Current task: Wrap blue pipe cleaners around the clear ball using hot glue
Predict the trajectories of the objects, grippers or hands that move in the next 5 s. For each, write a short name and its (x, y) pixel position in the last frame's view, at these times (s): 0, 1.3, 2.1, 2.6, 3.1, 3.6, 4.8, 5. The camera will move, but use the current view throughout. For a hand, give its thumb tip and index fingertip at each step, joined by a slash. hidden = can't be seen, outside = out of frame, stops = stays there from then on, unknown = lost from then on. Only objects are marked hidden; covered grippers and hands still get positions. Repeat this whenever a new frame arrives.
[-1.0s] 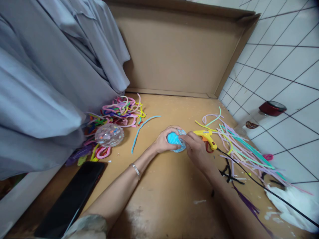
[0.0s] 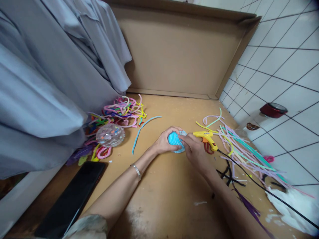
left hand: (180, 148)/(180, 136) (180, 148)/(180, 133) (181, 148)/(180, 134) (182, 145)/(181, 133) (182, 147)/(181, 131) (184, 151)/(185, 134) (180, 148)/(179, 126) (180, 148)/(180, 127)
right hand: (184, 141)/(176, 139) (183, 141)/(176, 139) (184, 140)/(178, 138) (184, 140)/(178, 137) (184, 140)/(178, 137) (185, 140)/(179, 138) (180, 133)/(174, 129) (182, 131)/(174, 128)

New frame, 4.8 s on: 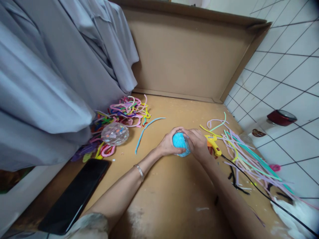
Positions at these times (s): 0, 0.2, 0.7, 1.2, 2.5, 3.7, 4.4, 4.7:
yellow hot glue gun: (213, 141) (213, 141) (213, 141) (213, 141) (213, 141) (213, 141) (212, 137) (212, 132)
right hand: (185, 136)/(179, 132) (187, 134)/(179, 131) (184, 135)/(178, 130) (185, 134)/(181, 136) (186, 132)/(182, 135) (188, 134)/(187, 128) (210, 140)/(216, 142) (209, 137)/(215, 137)

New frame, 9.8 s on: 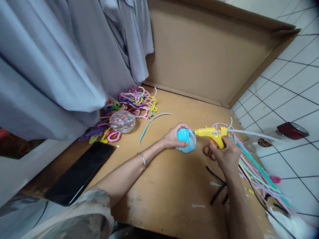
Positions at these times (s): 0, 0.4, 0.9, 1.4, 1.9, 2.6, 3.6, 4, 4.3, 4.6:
yellow hot glue gun: (213, 134) (213, 134) (214, 133) (213, 134) (220, 132) (212, 141) (221, 146) stops
right hand: (211, 140)/(219, 147) (212, 140)/(219, 148) (213, 141)/(219, 148) (212, 141)/(219, 147) (215, 139)/(223, 147) (212, 139)/(215, 140) (194, 139)/(190, 138) (192, 139)/(189, 139) stops

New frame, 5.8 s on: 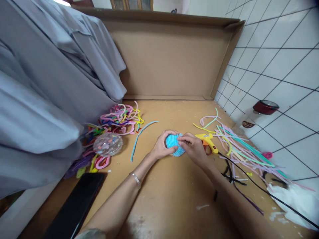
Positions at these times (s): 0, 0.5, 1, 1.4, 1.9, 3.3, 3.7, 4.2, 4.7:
left hand: (178, 148)/(176, 135) (177, 148)/(178, 138) (177, 148)/(178, 139) (181, 157)/(179, 139) (179, 153)/(178, 138) stops
right hand: (179, 142)/(175, 142) (179, 142)/(177, 142) (179, 142)/(177, 143) (180, 142)/(178, 143) (180, 143)/(178, 141) (181, 142)/(176, 144) (186, 138)/(182, 139) (207, 131)/(204, 129) (204, 142)/(211, 145)

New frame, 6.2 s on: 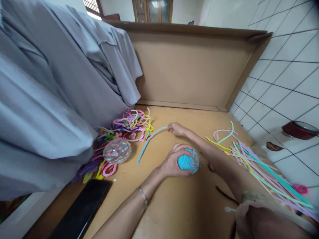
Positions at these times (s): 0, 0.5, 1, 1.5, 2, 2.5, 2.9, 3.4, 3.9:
yellow hot glue gun: hidden (230, 165) (230, 165) (230, 165) (230, 165) (230, 165) (230, 165) (230, 165) (219, 156)
long blue pipe cleaner: (149, 139) (264, 121) outside (183, 229) stops
left hand: (192, 173)/(192, 157) (191, 172)/(191, 157) (188, 167)/(186, 151) (190, 167)/(188, 152) (190, 168)/(189, 154) (190, 170)/(190, 155) (190, 171)/(193, 158) (190, 170)/(191, 156) (189, 167)/(186, 151)
right hand: (171, 131)/(166, 131) (216, 150)/(220, 144) (204, 182)/(193, 175) (194, 162)/(190, 158) (193, 162)/(187, 161) (205, 163)/(200, 160) (193, 162)/(188, 162) (198, 157)/(193, 154) (219, 159)/(226, 161)

